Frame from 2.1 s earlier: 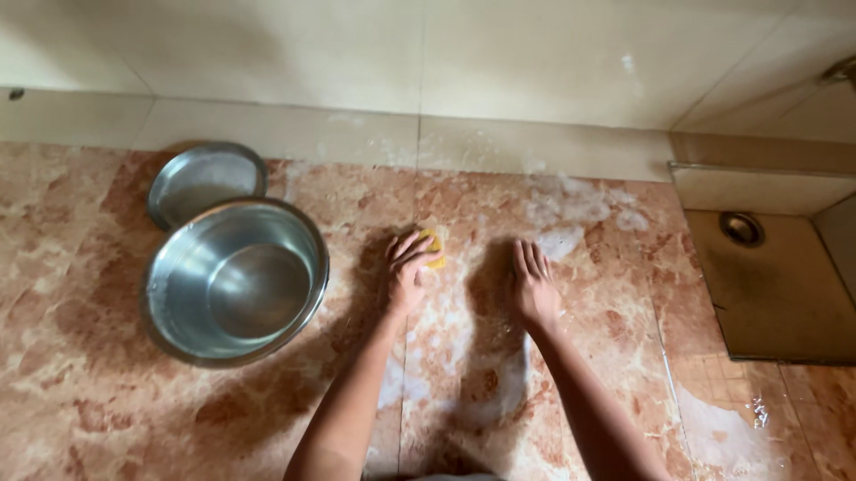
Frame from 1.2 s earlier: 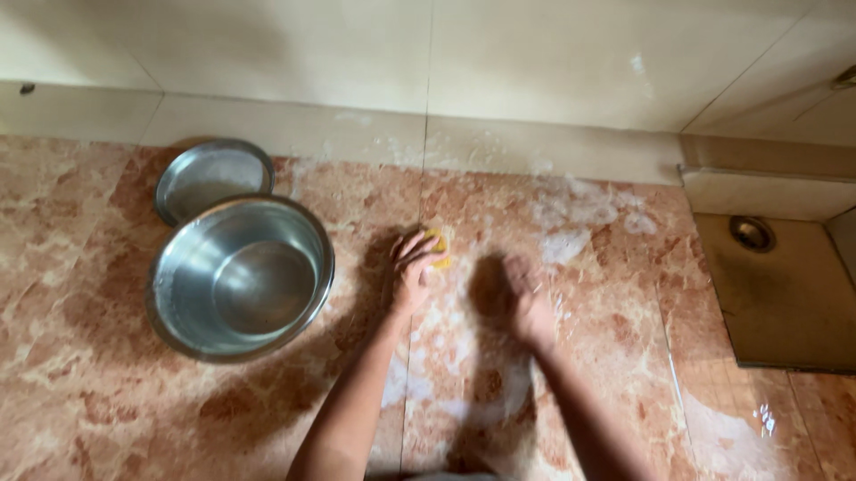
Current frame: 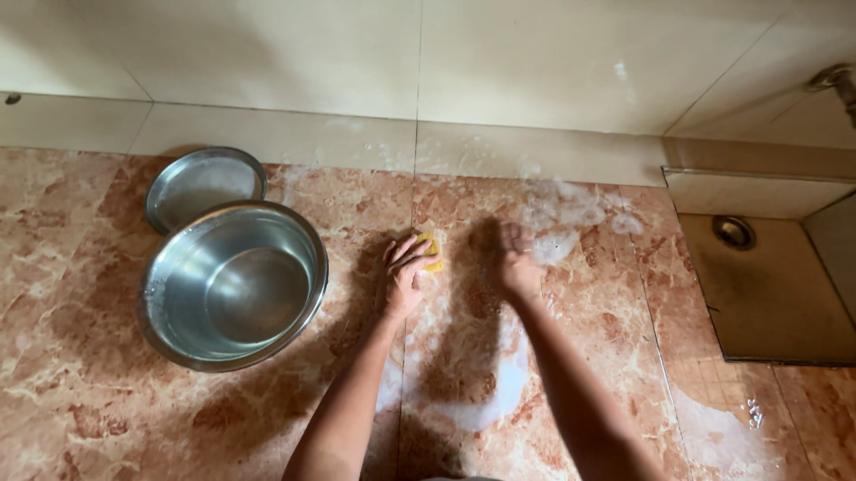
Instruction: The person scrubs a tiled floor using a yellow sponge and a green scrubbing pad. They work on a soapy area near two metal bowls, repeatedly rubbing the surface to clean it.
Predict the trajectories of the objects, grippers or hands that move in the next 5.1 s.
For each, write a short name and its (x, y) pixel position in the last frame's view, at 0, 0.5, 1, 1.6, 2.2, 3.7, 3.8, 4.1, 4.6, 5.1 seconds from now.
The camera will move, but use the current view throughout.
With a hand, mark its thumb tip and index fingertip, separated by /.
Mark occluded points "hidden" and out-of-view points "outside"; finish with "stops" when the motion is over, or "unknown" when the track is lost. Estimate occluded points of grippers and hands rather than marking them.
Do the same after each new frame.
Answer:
right hand: (502, 253)/(505, 224) (486, 252)/(489, 222) (499, 259)/(505, 225) (489, 267)/(479, 234) (475, 292)/(473, 260) (481, 267)/(479, 238) (495, 284)/(496, 256) (499, 249)/(506, 223) stops

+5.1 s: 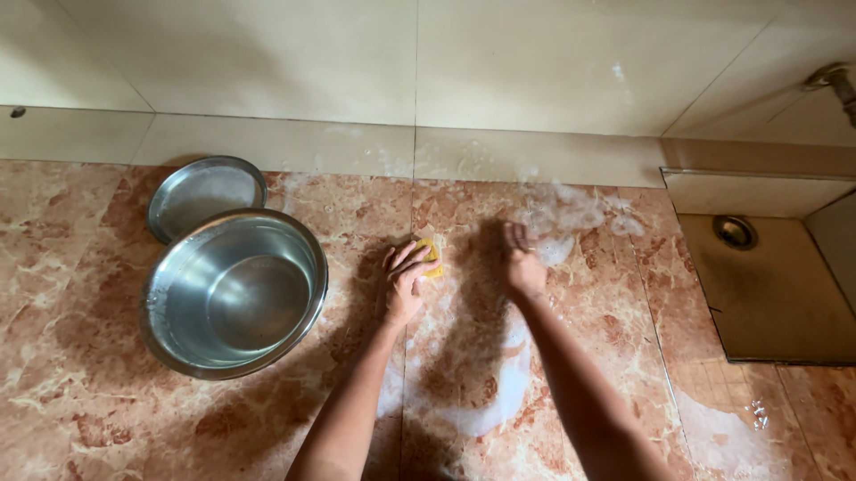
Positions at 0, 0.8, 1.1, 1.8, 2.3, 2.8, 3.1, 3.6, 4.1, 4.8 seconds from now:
yellow sponge: (428, 258) (428, 257) (425, 267) (432, 279) (418, 282) (422, 279) (415, 236) (419, 241) (425, 242) (392, 264)
left hand: (415, 277)/(435, 261) (415, 277)/(435, 260) (425, 285)/(437, 269) (431, 278)/(419, 262) (415, 287)/(428, 266) (414, 277)/(429, 260) (412, 240)/(423, 222) (414, 246)/(425, 223) (427, 242)/(432, 225) (396, 267)/(400, 246)
right hand: (499, 245)/(505, 222) (475, 262)/(480, 232) (487, 268)/(496, 238) (490, 270)/(499, 239) (489, 271)/(498, 239) (492, 276)/(494, 244) (496, 281)/(496, 249) stops

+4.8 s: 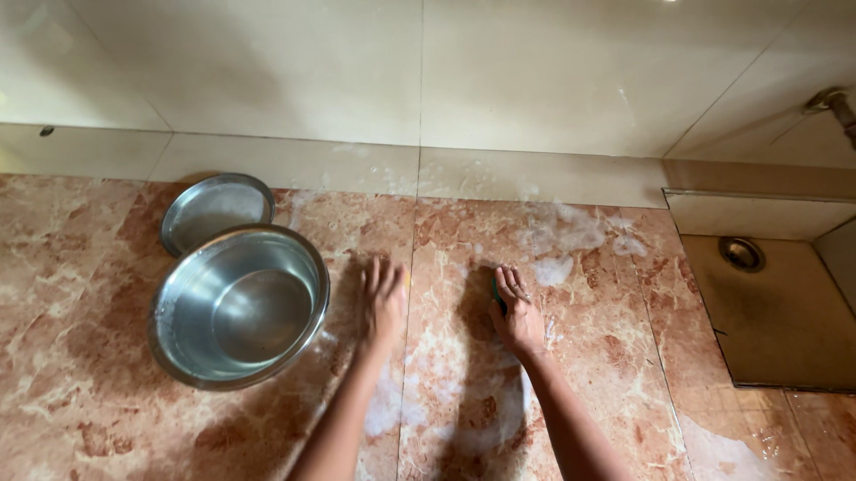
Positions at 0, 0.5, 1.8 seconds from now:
yellow sponge: (397, 281) (391, 273) (452, 294)
left hand: (400, 284)/(405, 263) (394, 276)/(398, 257) (446, 298)/(460, 283)

